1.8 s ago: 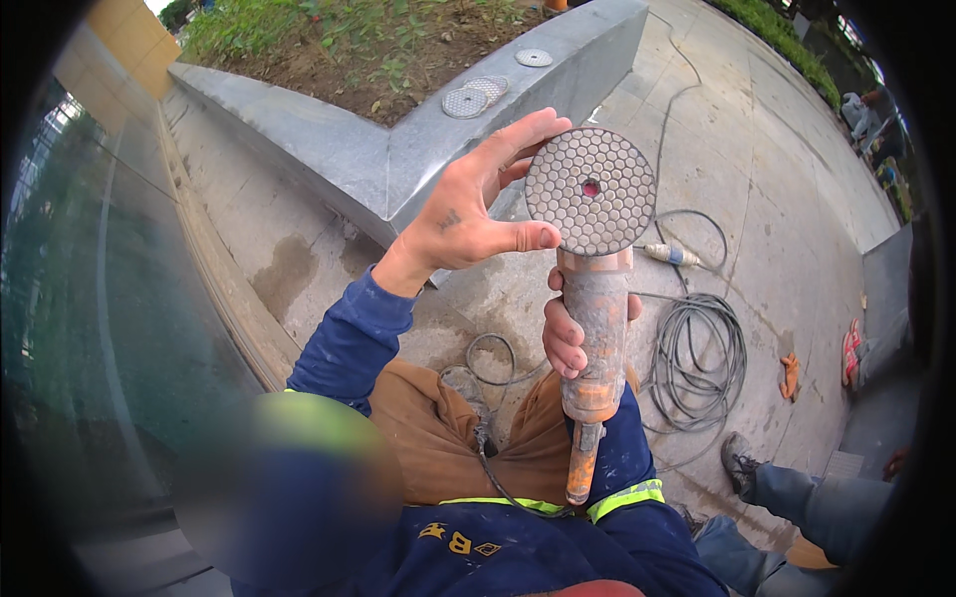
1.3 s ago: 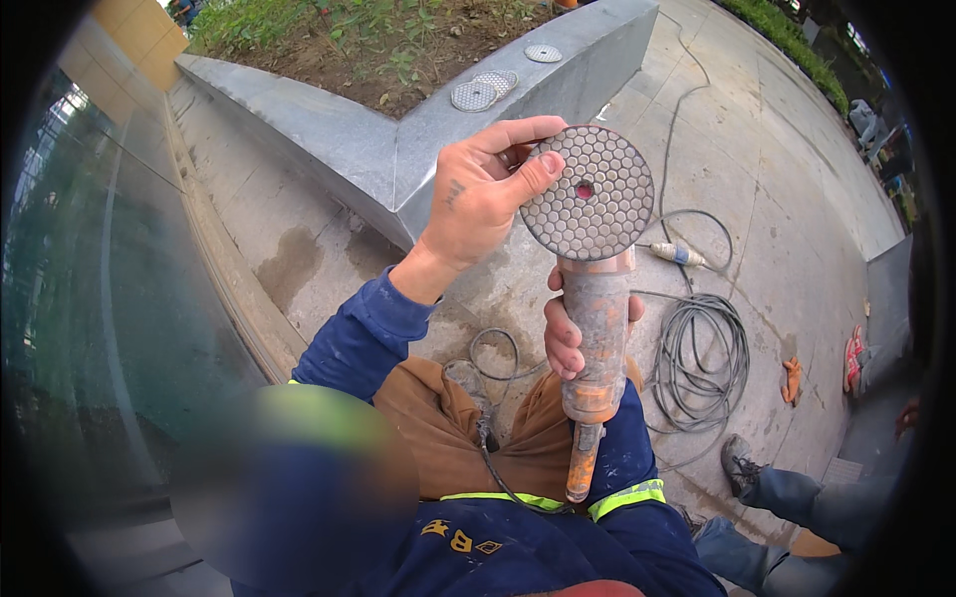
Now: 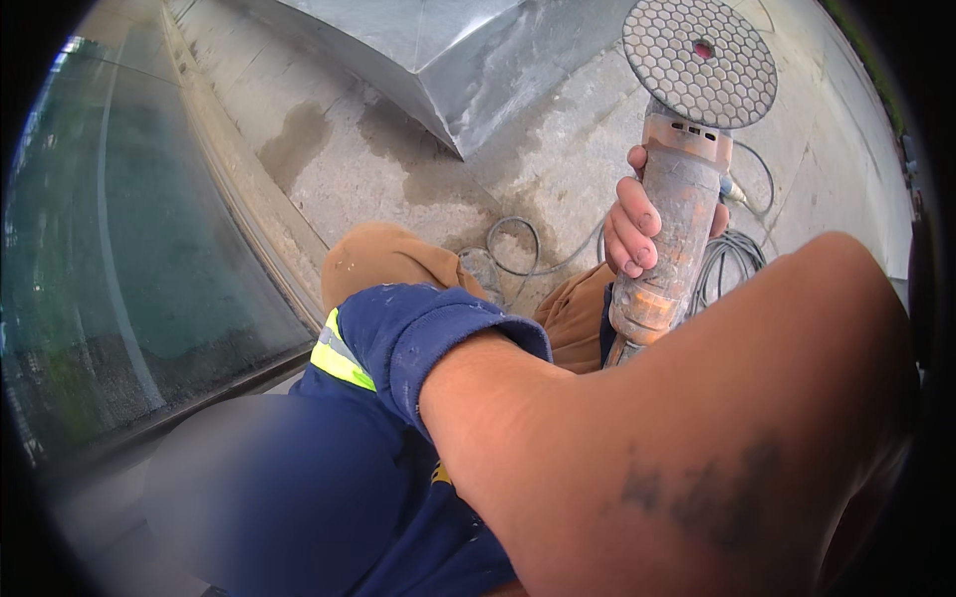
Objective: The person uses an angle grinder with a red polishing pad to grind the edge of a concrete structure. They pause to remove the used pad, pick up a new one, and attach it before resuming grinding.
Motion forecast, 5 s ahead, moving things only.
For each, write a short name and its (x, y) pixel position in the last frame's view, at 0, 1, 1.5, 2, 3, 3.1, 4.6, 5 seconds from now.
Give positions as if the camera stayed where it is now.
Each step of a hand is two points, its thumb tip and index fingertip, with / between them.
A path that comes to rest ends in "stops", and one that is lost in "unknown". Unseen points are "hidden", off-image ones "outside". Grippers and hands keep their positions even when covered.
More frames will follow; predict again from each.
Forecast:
dusty orange angle grinder: (672, 224) (658, 135) (615, 136) (623, 146) (509, 154) (494, 172) (446, 168) (442, 170)
left hand: (760, 582)/(751, 516) (572, 239)/(557, 154) (530, 212)/(529, 166) (555, 178)/(544, 175) (425, 222)/(435, 168) (417, 242)/(425, 189) (395, 263)/(382, 217) (393, 263)/(382, 219)
right hand: (727, 218)/(627, 142) (689, 109)/(658, 94) (674, 101)/(687, 114) (685, 108)/(695, 122) (563, 116)/(589, 127) (540, 130)/(567, 139) (466, 117)/(502, 118) (465, 118)/(501, 119)

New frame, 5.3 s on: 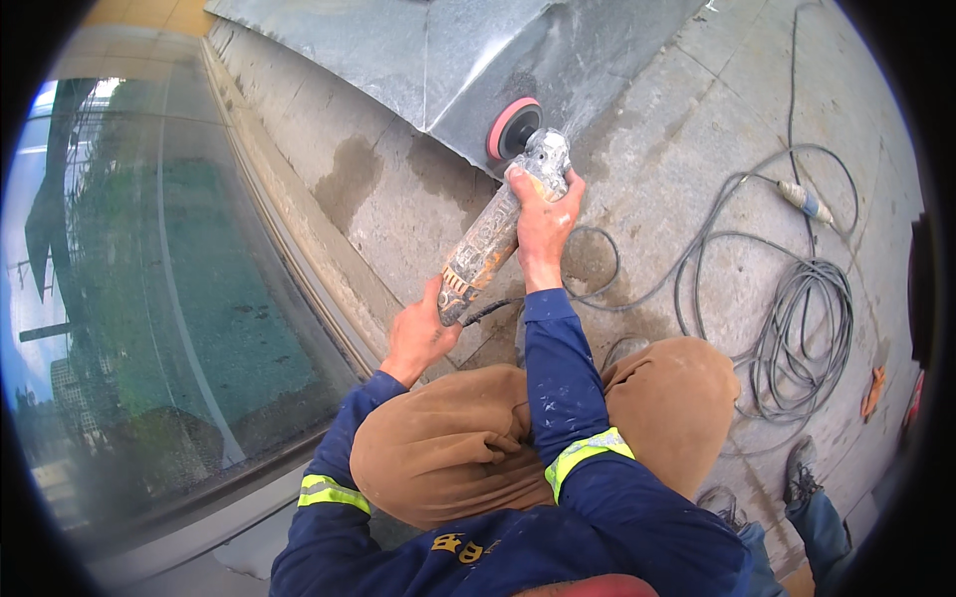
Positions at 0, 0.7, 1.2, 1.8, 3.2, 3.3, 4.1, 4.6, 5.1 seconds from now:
right hand: (513, 168)/(560, 161) (514, 165)/(560, 159) (518, 157)/(565, 152) (509, 159)/(562, 149) (521, 157)/(561, 146) (527, 158)/(561, 149) (515, 150)/(566, 121) (519, 160)/(566, 126) (524, 175)/(558, 150)

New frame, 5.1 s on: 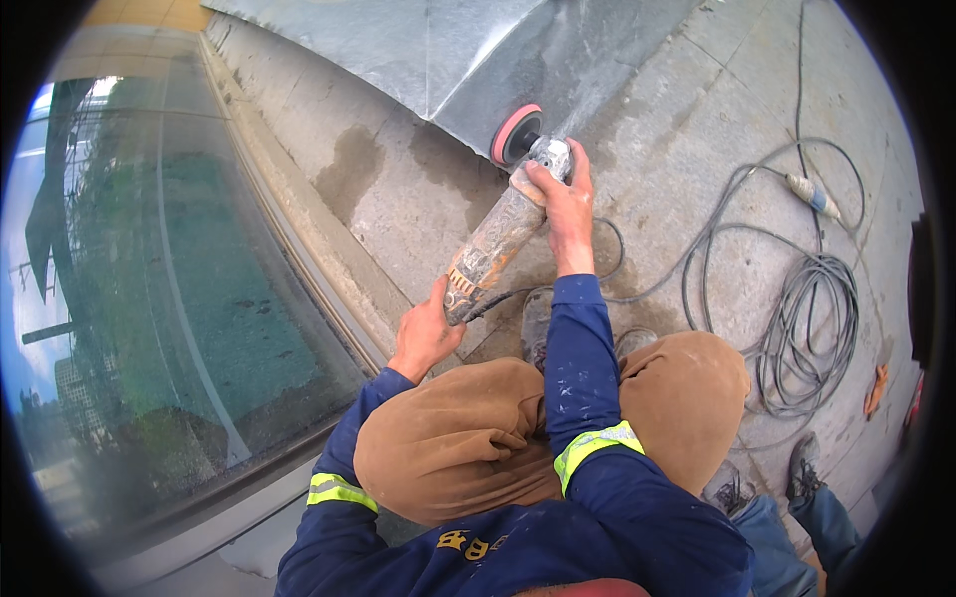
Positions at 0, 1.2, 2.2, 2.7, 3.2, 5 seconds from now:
dusty orange angle grinder: (502, 230) (590, 198) (624, 200) (618, 201) (613, 200) (503, 249)
left hand: (458, 324)/(442, 275) (516, 302)/(497, 239) (565, 258)/(530, 241) (564, 273)/(530, 241) (568, 265)/(526, 245) (460, 333)/(441, 295)
right hand: (530, 165)/(564, 139) (676, 155)/(682, 143) (655, 163)/(672, 156) (649, 160)/(669, 154) (642, 160)/(665, 157) (534, 189)/(559, 177)

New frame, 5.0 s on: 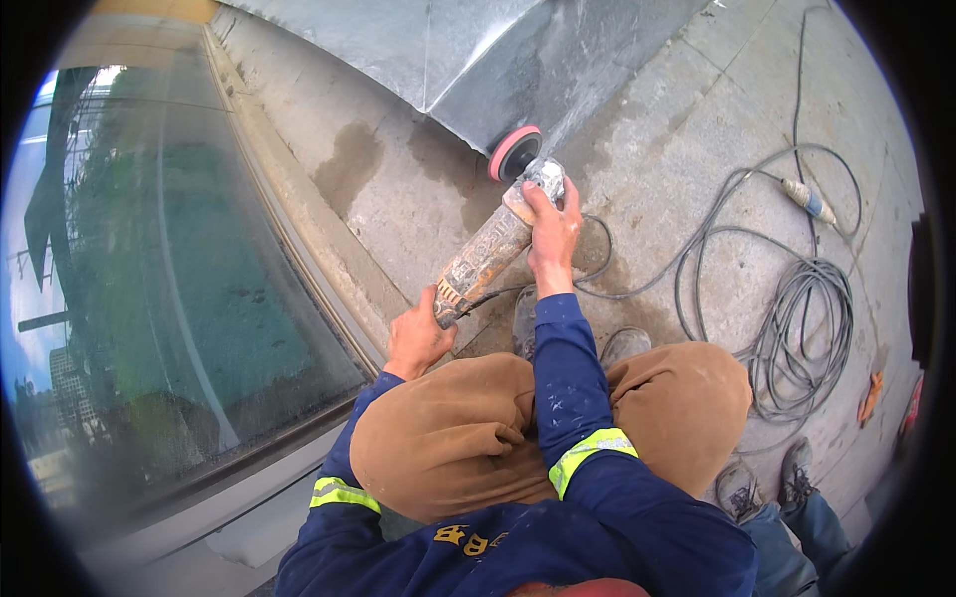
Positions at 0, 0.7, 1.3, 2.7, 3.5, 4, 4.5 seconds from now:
dusty orange angle grinder: (496, 243) (485, 239) (485, 241) (476, 249) (478, 243) (471, 243) (481, 245)
right hand: (527, 184)/(553, 173) (516, 181)/(542, 170) (513, 186)/(535, 172) (503, 190)/(531, 178) (504, 184)/(534, 173) (500, 182)/(532, 168) (508, 183)/(533, 171)

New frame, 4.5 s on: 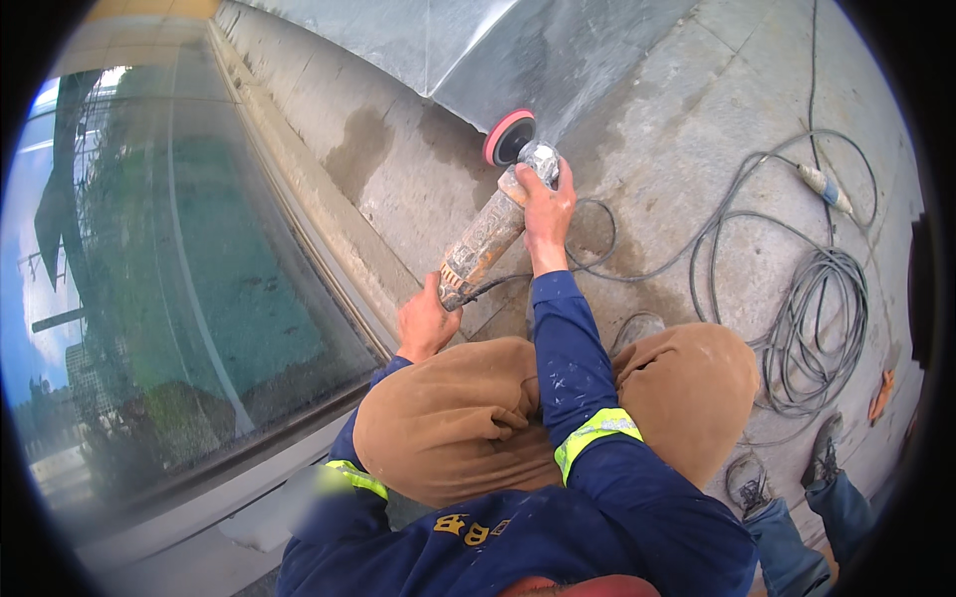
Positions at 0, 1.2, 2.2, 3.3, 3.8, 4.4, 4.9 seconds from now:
dusty orange angle grinder: (494, 228) (516, 178) (521, 175) (521, 167) (525, 165) (525, 163) (527, 152)
left hand: (453, 307)/(436, 277) (470, 274)/(453, 238) (476, 271)/(457, 232) (479, 266)/(460, 227) (480, 261)/(460, 221) (481, 258)/(462, 217) (481, 253)/(460, 209)
right hand: (520, 166)/(546, 153) (550, 103)/(578, 93) (556, 103)/(587, 84) (557, 92)/(590, 73) (561, 87)/(591, 71) (565, 86)/(598, 70) (564, 70)/(600, 53)

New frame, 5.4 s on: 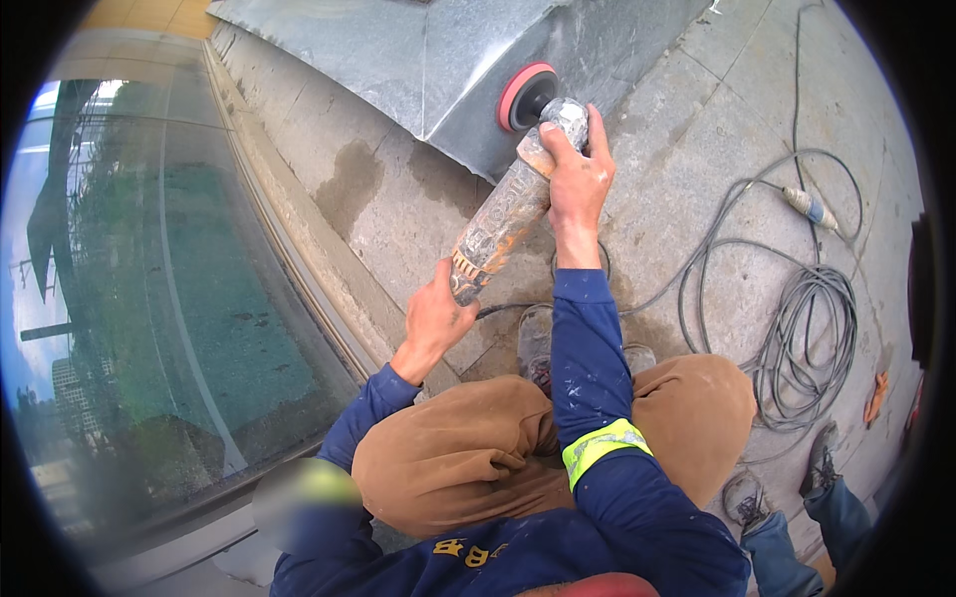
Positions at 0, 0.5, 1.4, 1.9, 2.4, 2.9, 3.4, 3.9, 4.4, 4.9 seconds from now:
dusty orange angle grinder: (511, 204) (513, 203) (495, 214) (501, 210) (516, 204) (521, 194) (535, 191) (591, 222) (589, 230) (597, 221)
left hand: (470, 299)/(450, 259) (468, 297)/(451, 257) (458, 306)/(438, 269) (461, 303)/(441, 265) (470, 295)/(452, 255) (473, 288)/(456, 247) (474, 284)/(461, 240) (510, 292)/(508, 245) (511, 299)/(507, 251) (509, 289)/(513, 235)
right hand: (549, 126)/(586, 105) (554, 124)/(587, 108) (527, 136)/(570, 112) (533, 131)/(575, 110) (557, 128)/(588, 114) (563, 114)/(595, 100) (593, 118)/(620, 110) (668, 171)/(683, 175) (663, 179)/(676, 179) (670, 201)/(646, 176)

